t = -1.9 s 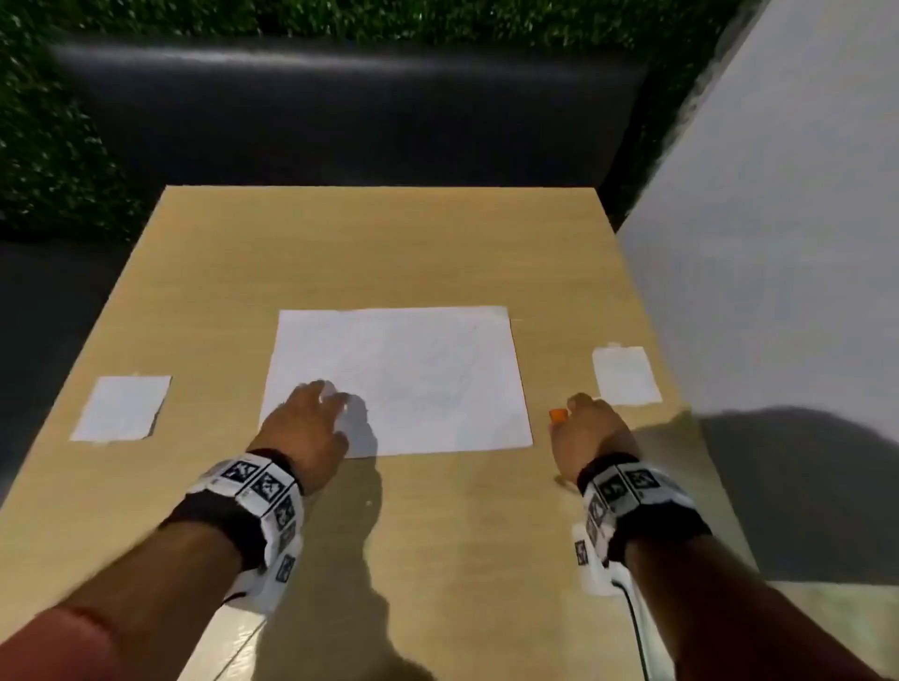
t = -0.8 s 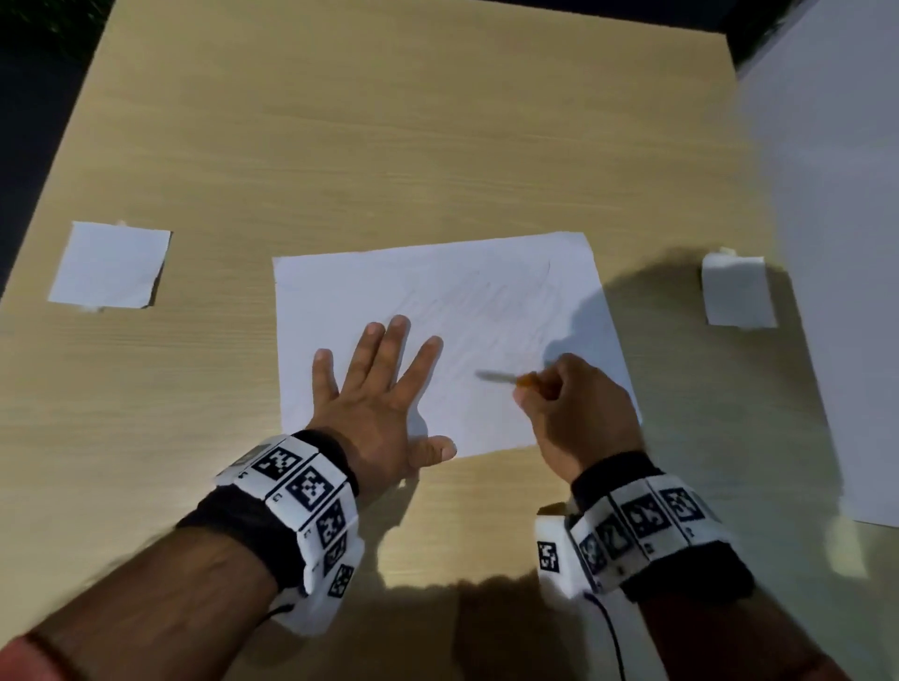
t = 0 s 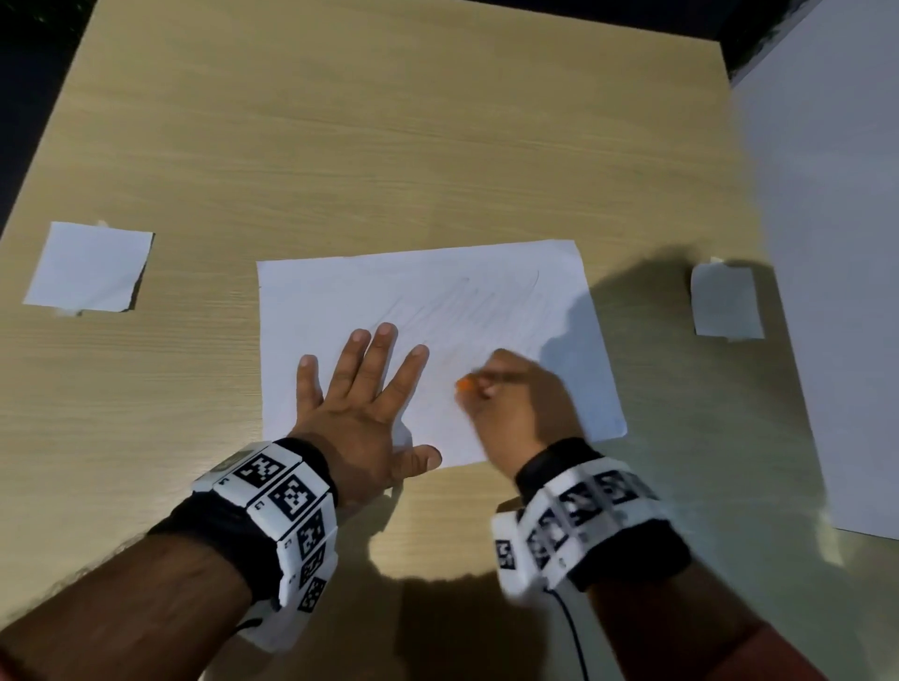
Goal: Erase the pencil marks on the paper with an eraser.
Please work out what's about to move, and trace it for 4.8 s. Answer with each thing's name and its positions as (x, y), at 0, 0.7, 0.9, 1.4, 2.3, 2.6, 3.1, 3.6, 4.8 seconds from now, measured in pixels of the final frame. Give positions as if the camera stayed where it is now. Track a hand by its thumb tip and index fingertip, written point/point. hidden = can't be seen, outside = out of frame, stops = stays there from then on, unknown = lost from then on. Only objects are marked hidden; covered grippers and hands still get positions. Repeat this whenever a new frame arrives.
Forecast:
small orange eraser: (466, 385) (500, 402) (536, 395) (570, 384) (557, 352) (474, 408) (544, 389) (559, 407) (535, 320)
large white paper sheet with pencil marks: (434, 354) (430, 355) (431, 355) (431, 357) (432, 358) (433, 358) (431, 358) (430, 362) (414, 367)
left hand: (443, 455)/(421, 348) (441, 454)/(422, 347) (441, 456)/(422, 348) (442, 456)/(421, 349) (443, 457)/(422, 349) (445, 456)/(424, 348) (443, 459)/(423, 350) (437, 459)/(420, 348) (491, 436)/(507, 305)
right hand: (464, 377)/(480, 390) (491, 402)/(507, 412) (526, 390)/(538, 400) (566, 373)/(574, 388) (556, 340)/(562, 352) (469, 406)/(486, 416) (537, 381)/(547, 395) (551, 406)/(567, 418) (533, 323)/(534, 326)

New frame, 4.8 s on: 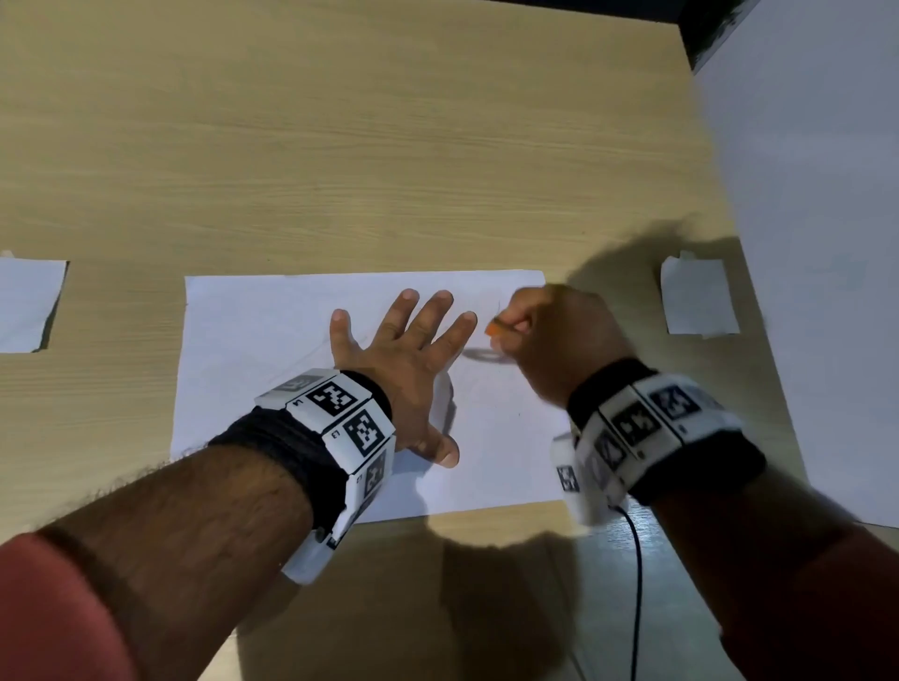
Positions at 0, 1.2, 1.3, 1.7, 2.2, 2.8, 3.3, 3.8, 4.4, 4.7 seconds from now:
small orange eraser: (496, 330) (486, 379) (517, 371) (543, 396) (496, 404) (510, 419) (538, 406) (520, 412) (488, 394) (446, 391)
large white paper sheet with pencil marks: (371, 389) (398, 411) (397, 414) (395, 413) (394, 413) (388, 415) stops
left hand: (456, 459)/(466, 315) (432, 483)/(402, 330) (436, 490)/(396, 339) (443, 496)/(399, 340) (443, 500)/(401, 341) (438, 507)/(395, 344) stops
right hand: (494, 334)/(496, 337) (480, 377)/(494, 390) (516, 364)/(529, 383) (537, 386)/(549, 408) (487, 399)/(501, 419) (496, 415)/(511, 430) (534, 394)/(546, 411) (510, 408)/(524, 420) (484, 383)/(496, 397) (452, 384)/(461, 400)

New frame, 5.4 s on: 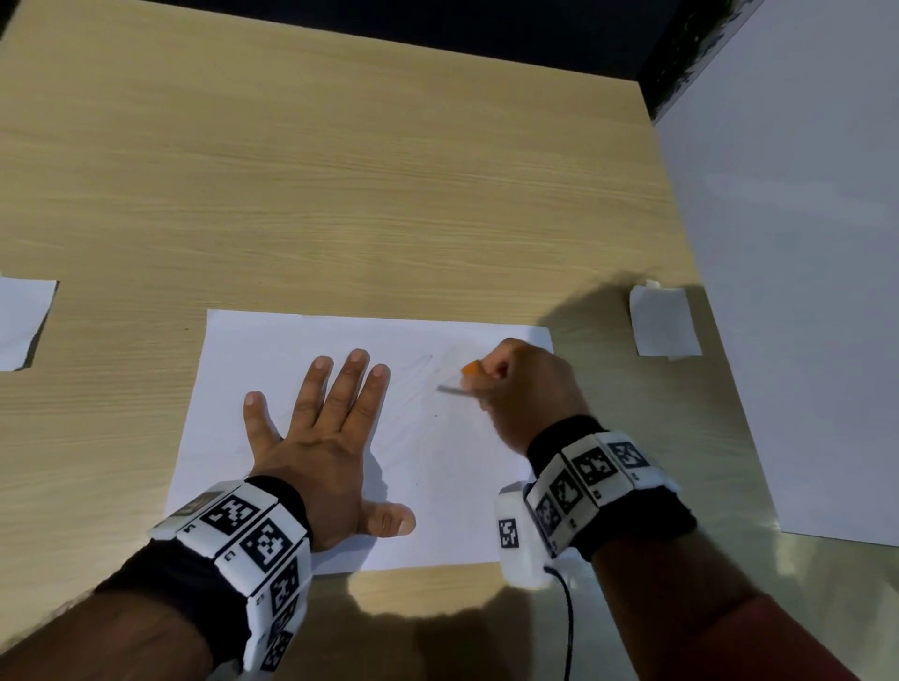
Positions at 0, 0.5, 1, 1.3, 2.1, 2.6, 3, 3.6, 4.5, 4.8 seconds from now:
small orange eraser: (472, 371) (506, 363) (508, 353) (524, 364) (540, 426) (518, 432) (560, 406) (542, 419) (382, 504) (447, 465)
left hand: (421, 524)/(378, 368) (424, 523)/(378, 367) (425, 524)/(378, 368) (425, 526)/(378, 368) (425, 523)/(379, 369) (427, 526)/(379, 369) (430, 524)/(378, 369) (431, 523)/(379, 369) (371, 567)/(320, 402) (369, 574)/(323, 404)
right hand: (469, 360)/(486, 383) (504, 347)/(513, 368) (506, 342)/(511, 358) (524, 347)/(535, 361) (537, 413)/(546, 424) (509, 426)/(517, 443) (554, 399)/(564, 409) (537, 415)/(548, 424) (378, 503)/(386, 507) (441, 457)/(453, 465)

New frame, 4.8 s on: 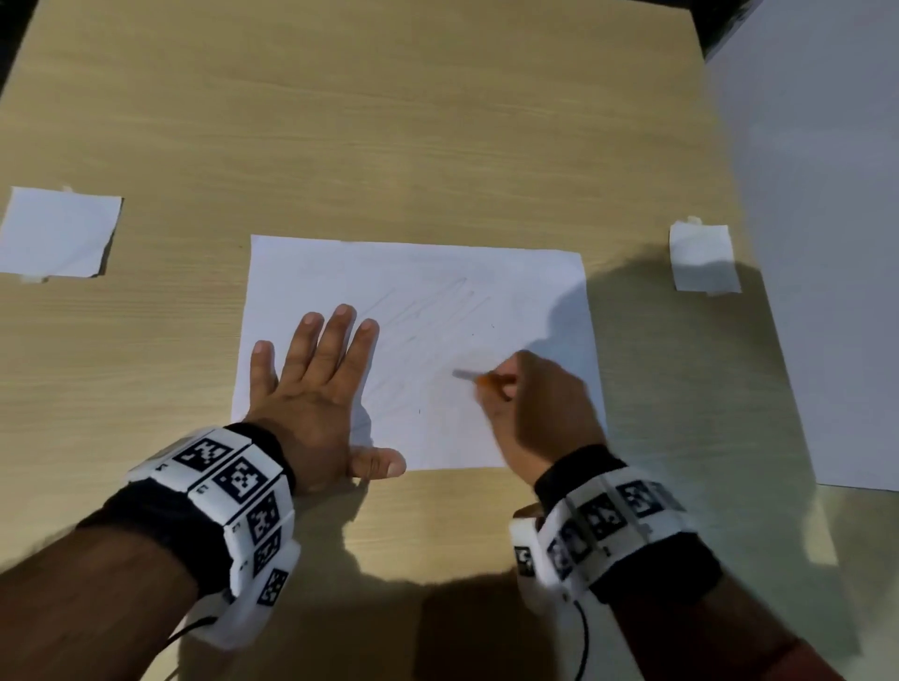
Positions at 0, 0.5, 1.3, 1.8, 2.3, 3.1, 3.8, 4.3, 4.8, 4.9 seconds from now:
small orange eraser: (486, 381) (499, 360) (468, 359) (500, 370) (477, 396) (537, 386) (409, 377) (456, 358) (500, 324) (501, 323)
left hand: (414, 470)/(370, 318) (415, 470)/(369, 321) (415, 472)/(368, 320) (416, 471)/(369, 317) (418, 473)/(368, 321) (417, 470)/(368, 319) (421, 420)/(372, 298) (435, 441)/(376, 300) stops
right hand: (480, 372)/(491, 382) (493, 354)/(507, 371) (461, 352)/(477, 374) (493, 356)/(507, 373) (467, 383)/(480, 398) (529, 377)/(539, 390) (410, 363)/(419, 366) (452, 348)/(467, 364) (494, 321)/(504, 337) (502, 313)/(512, 331)

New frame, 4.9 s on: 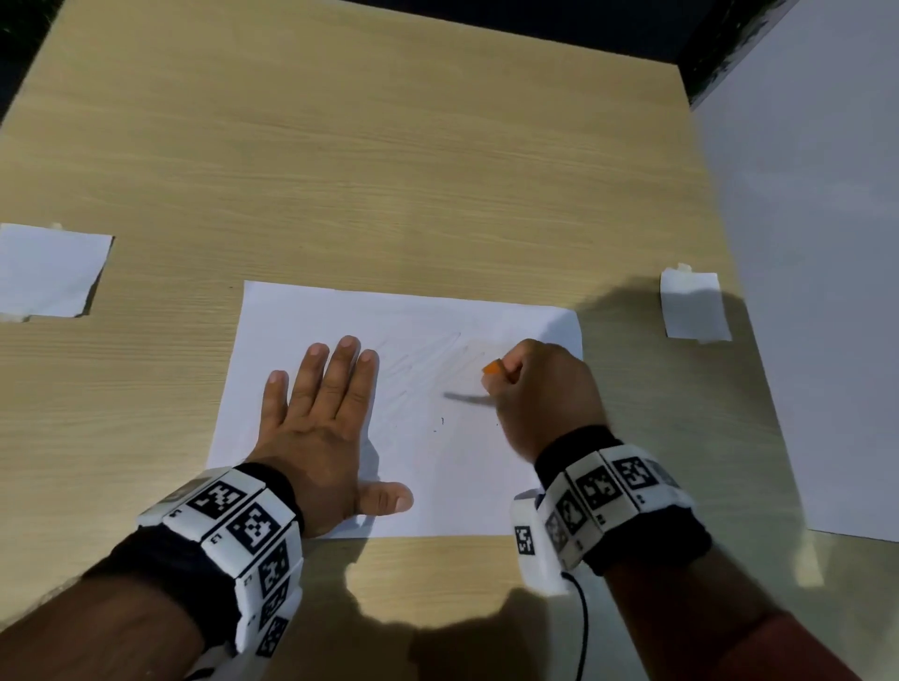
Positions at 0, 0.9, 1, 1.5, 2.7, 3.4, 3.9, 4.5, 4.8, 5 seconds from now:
small orange eraser: (493, 369) (478, 360) (411, 388) (463, 353) (440, 347) (439, 393) (424, 444) (496, 413) (501, 408) (468, 423)
large white paper sheet with pencil marks: (405, 410) (406, 410) (405, 411) (404, 410) (403, 408) (401, 411) (403, 413) (403, 412) (412, 412) (426, 409)
left hand: (422, 495)/(367, 345) (424, 494)/(367, 346) (423, 494)/(366, 347) (421, 491)/(365, 348) (418, 491)/(363, 348) (422, 494)/(364, 346) (427, 496)/(366, 345) (427, 494)/(366, 348) (366, 521)/(332, 362) (377, 537)/(341, 375)
right hand: (494, 360)/(504, 377) (474, 355)/(485, 373) (413, 380)/(422, 387) (457, 347)/(473, 363) (437, 340)/(452, 357) (442, 379)/(454, 395) (425, 429)/(439, 444) (498, 401)/(510, 420) (495, 401)/(505, 408) (464, 415)/(476, 425)

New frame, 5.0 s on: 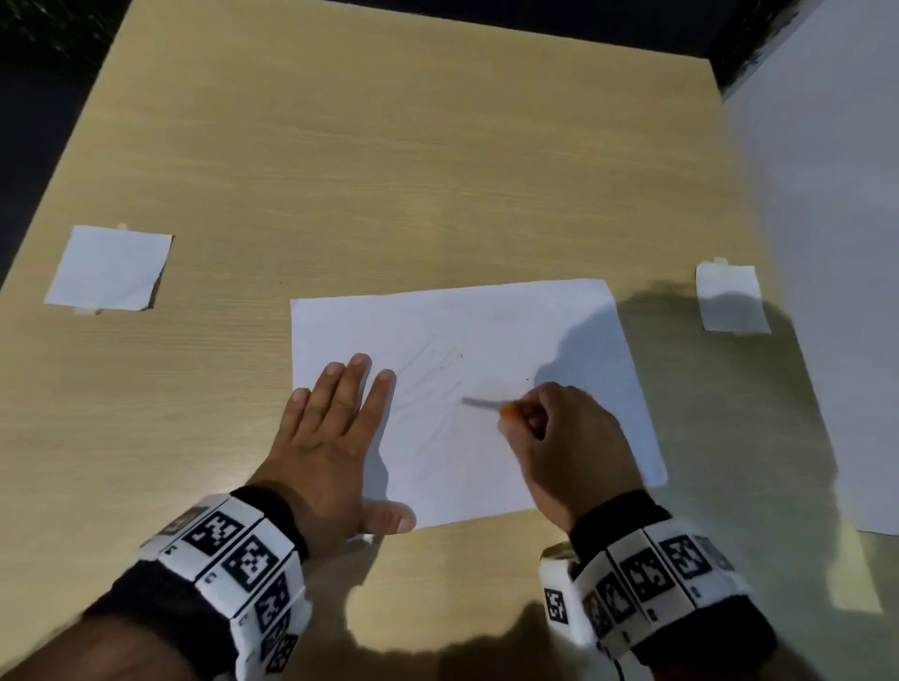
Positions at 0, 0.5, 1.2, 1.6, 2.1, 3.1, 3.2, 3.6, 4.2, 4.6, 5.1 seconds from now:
small orange eraser: (508, 411) (499, 429) (517, 449) (564, 436) (487, 399) (381, 480) (463, 414) (498, 397) (476, 441) (490, 453) (487, 386)
left hand: (424, 519)/(387, 365) (433, 525)/(387, 365) (432, 531)/(387, 364) (428, 532)/(386, 365) (428, 527)/(368, 364) (404, 486)/(364, 365) (427, 527)/(367, 369) (366, 518)/(319, 370) (391, 539)/(329, 379) stops
right hand: (504, 404)/(516, 414) (490, 420)/(509, 443) (505, 446)/(521, 460) (549, 439)/(559, 440) (480, 392)/(495, 409) (384, 472)/(395, 483) (452, 412)/(465, 423) (492, 391)/(502, 397) (469, 430)/(487, 446) (481, 447)/(498, 459) (482, 377)/(497, 388)

